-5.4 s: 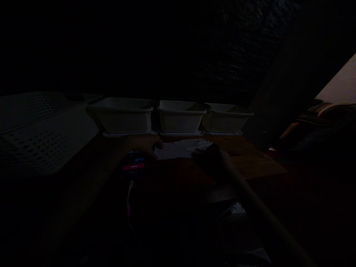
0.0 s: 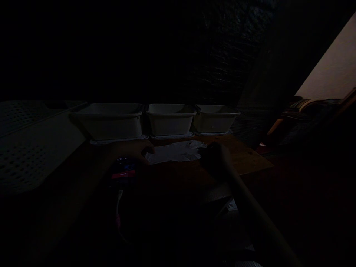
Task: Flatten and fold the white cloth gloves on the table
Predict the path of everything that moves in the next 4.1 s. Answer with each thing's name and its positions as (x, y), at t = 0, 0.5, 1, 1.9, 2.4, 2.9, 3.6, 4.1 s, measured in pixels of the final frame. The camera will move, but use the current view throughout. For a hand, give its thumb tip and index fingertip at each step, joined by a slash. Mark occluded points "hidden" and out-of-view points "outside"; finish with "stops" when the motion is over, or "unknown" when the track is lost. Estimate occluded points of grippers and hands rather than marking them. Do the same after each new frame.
right hand: (201, 152)/(208, 151) (203, 152)/(209, 151) (206, 146)/(210, 149) (197, 142)/(203, 138) (191, 144)/(197, 141) (192, 145)/(196, 141) (201, 139)/(200, 141) (204, 139)/(203, 139)

